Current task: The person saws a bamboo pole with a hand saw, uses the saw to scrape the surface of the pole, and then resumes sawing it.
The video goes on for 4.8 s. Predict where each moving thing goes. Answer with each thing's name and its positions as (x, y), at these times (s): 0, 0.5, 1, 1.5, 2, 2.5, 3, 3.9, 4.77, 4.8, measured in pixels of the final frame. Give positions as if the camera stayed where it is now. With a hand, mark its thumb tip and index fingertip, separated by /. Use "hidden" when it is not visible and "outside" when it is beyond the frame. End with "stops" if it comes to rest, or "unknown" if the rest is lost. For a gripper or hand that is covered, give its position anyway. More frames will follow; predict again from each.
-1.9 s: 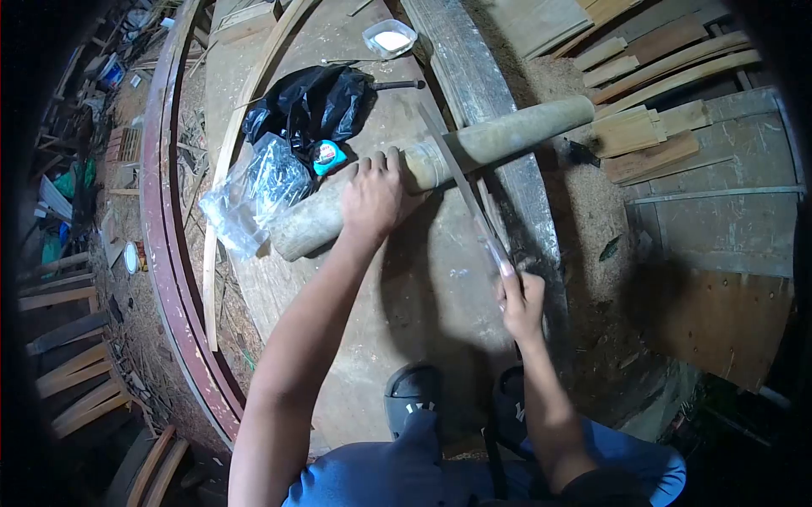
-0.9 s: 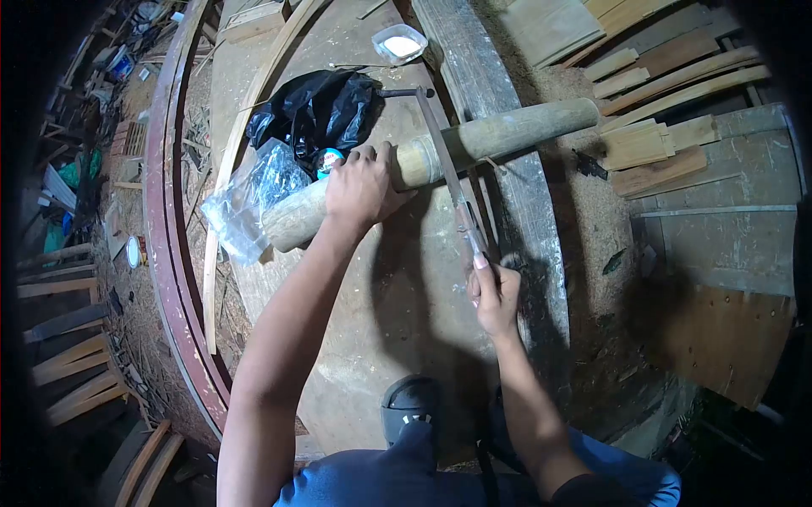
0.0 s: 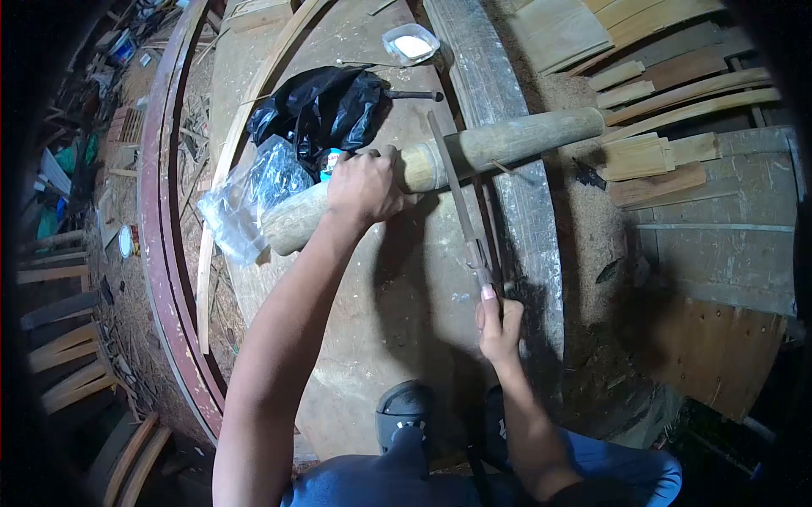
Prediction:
hand saw: (466, 222) (460, 213) (455, 185) (448, 157) (448, 157) (457, 182) (459, 198) (451, 169) (449, 164) (453, 175)
right hand: (483, 278)/(482, 309) (483, 278)/(481, 314) (480, 245)/(480, 284) (472, 216)/(475, 256) (474, 216)/(476, 254) (471, 257)/(481, 279) (466, 273)/(478, 294) (461, 241)/(471, 261) (464, 243)/(472, 267) (465, 247)/(473, 270)

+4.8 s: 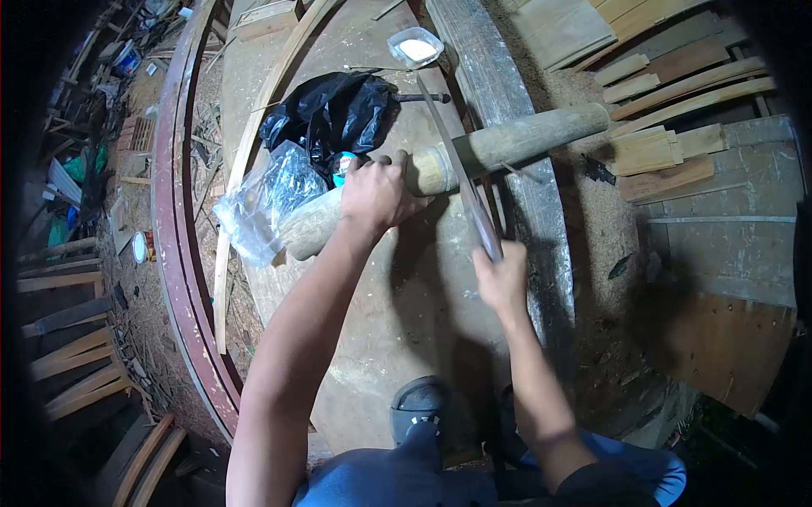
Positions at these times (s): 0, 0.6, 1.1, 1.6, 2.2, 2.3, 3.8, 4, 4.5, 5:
hand saw: (462, 175) (483, 228) (483, 228) (487, 183) (482, 226) (478, 221) (458, 162) (469, 193) (479, 221) (482, 230)
right hand: (475, 244)/(483, 267) (495, 304)/(503, 326) (497, 310)/(505, 332) (499, 261)/(503, 268) (520, 297)/(503, 325) (518, 293)/(501, 321) (494, 222)/(486, 253) (508, 260)/(496, 284) (514, 294)/(503, 318) (512, 296)/(501, 322)

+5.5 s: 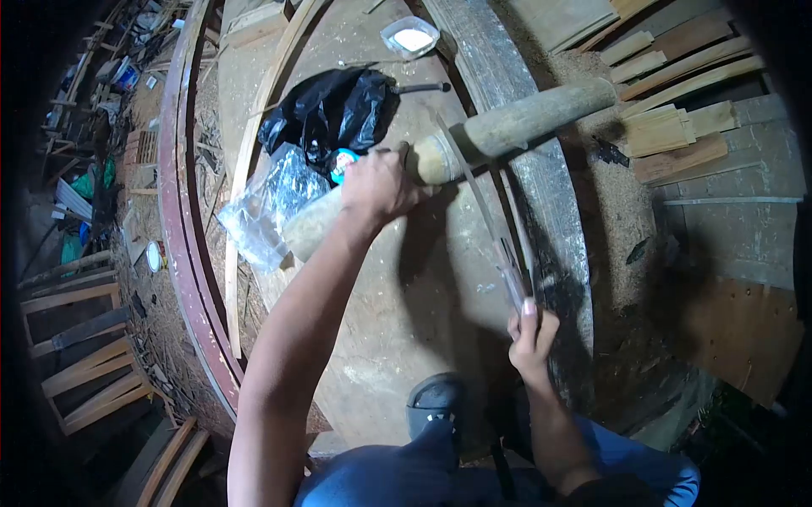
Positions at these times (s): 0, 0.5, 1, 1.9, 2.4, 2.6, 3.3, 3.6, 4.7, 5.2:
hand saw: (488, 222) (483, 214) (502, 183) (458, 153) (462, 159) (492, 217) (447, 144) (479, 192) (468, 170) (476, 180)
right hand: (525, 298)/(515, 326) (516, 285)/(502, 316) (536, 251)/(519, 286) (499, 204)/(492, 249) (507, 201)/(500, 253) (539, 282)/(527, 329) (490, 192)/(489, 244) (525, 241)/(517, 294) (512, 198)/(508, 254) (521, 212)/(518, 270)

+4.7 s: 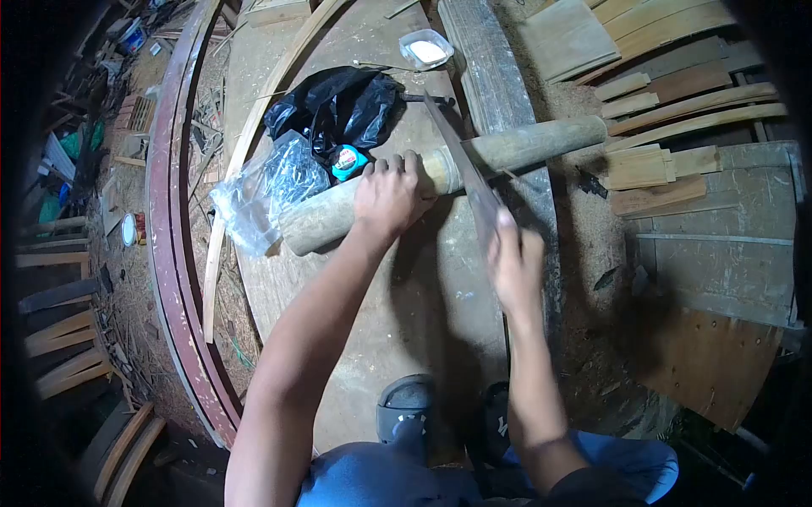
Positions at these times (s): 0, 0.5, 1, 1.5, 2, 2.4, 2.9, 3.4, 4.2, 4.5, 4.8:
hand saw: (472, 181) (478, 191) (475, 193) (479, 223) (480, 219) (472, 197) (473, 207) (475, 209) (462, 166) (470, 179) (459, 168)
right hand: (509, 211)/(499, 262) (515, 225)/(506, 276) (509, 231)/(498, 277) (513, 296)/(497, 329) (511, 290)/(501, 322) (503, 266)/(496, 297) (500, 279)/(493, 304) (508, 280)/(499, 311) (492, 219)/(487, 259) (498, 226)/(490, 267) (486, 212)/(483, 246)

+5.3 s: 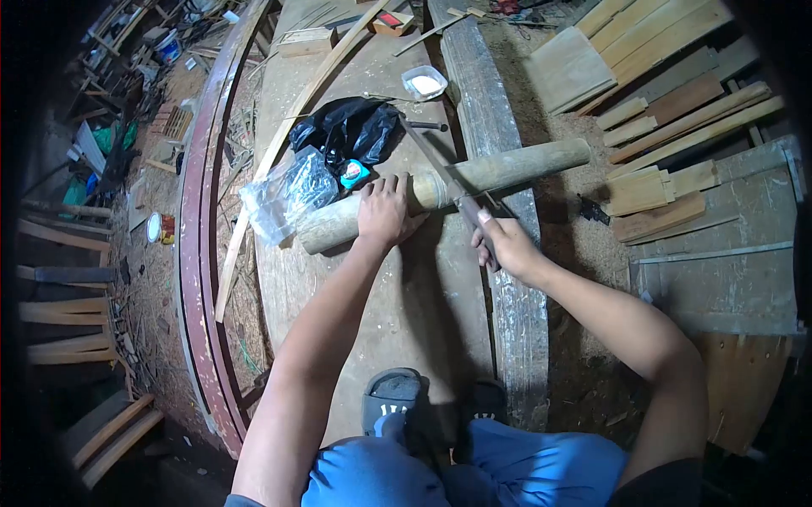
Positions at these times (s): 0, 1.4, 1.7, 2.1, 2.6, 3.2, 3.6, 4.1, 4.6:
bamboo pole: (447, 186) (443, 194) (440, 193) (440, 192) (443, 197) (438, 191) (450, 203) (450, 217) (458, 199)
hand saw: (454, 190) (498, 211) (496, 204) (497, 205) (496, 216) (474, 221) (471, 231) (467, 234) (476, 221)
left hand: (426, 212)/(403, 172) (388, 236)/(372, 198) (388, 233)/(370, 195) (391, 233)/(373, 193) (391, 237)/(372, 199) (388, 232)/(377, 188) (408, 230)/(388, 201) (418, 243)/(397, 201) (429, 226)/(405, 190)
right hand: (480, 210)/(476, 243) (538, 258)/(525, 283) (540, 252)/(528, 278) (540, 252)/(529, 277) (521, 275)/(514, 297) (495, 275)/(491, 298) (492, 282)/(488, 305) (486, 285)/(481, 307) (488, 273)/(485, 294)

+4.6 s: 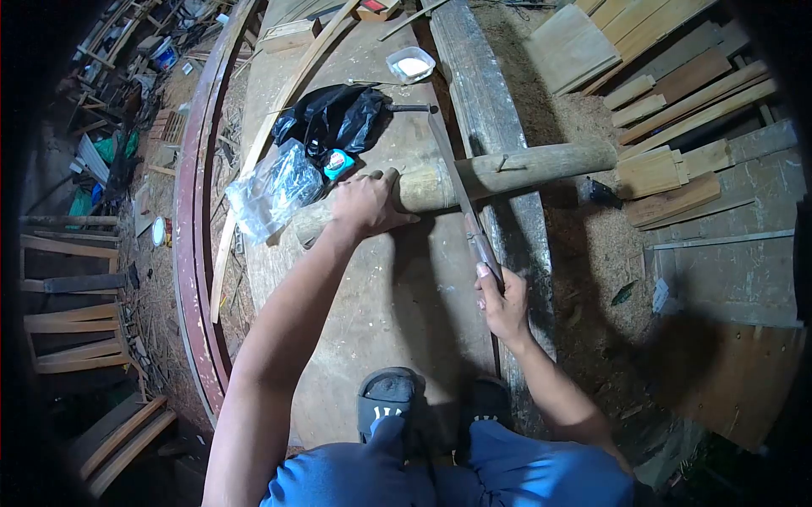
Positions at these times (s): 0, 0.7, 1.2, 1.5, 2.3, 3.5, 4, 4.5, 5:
hand saw: (466, 207) (468, 227) (473, 222) (480, 219) (467, 207) (475, 231) (473, 226) (466, 200) (459, 185)
left hand: (416, 215)/(389, 177) (418, 204)/(388, 172) (401, 207)/(383, 167) (417, 164)/(403, 165) (414, 167)/(402, 183) (417, 167)/(407, 175) stops
right hand: (480, 265)/(479, 288) (483, 285)/(490, 315) (496, 284)/(498, 315) (504, 277)/(504, 312) (496, 254)/(485, 287) (505, 286)/(499, 325) (500, 278)/(495, 321) (493, 244)/(489, 287) (483, 218)/(483, 263)

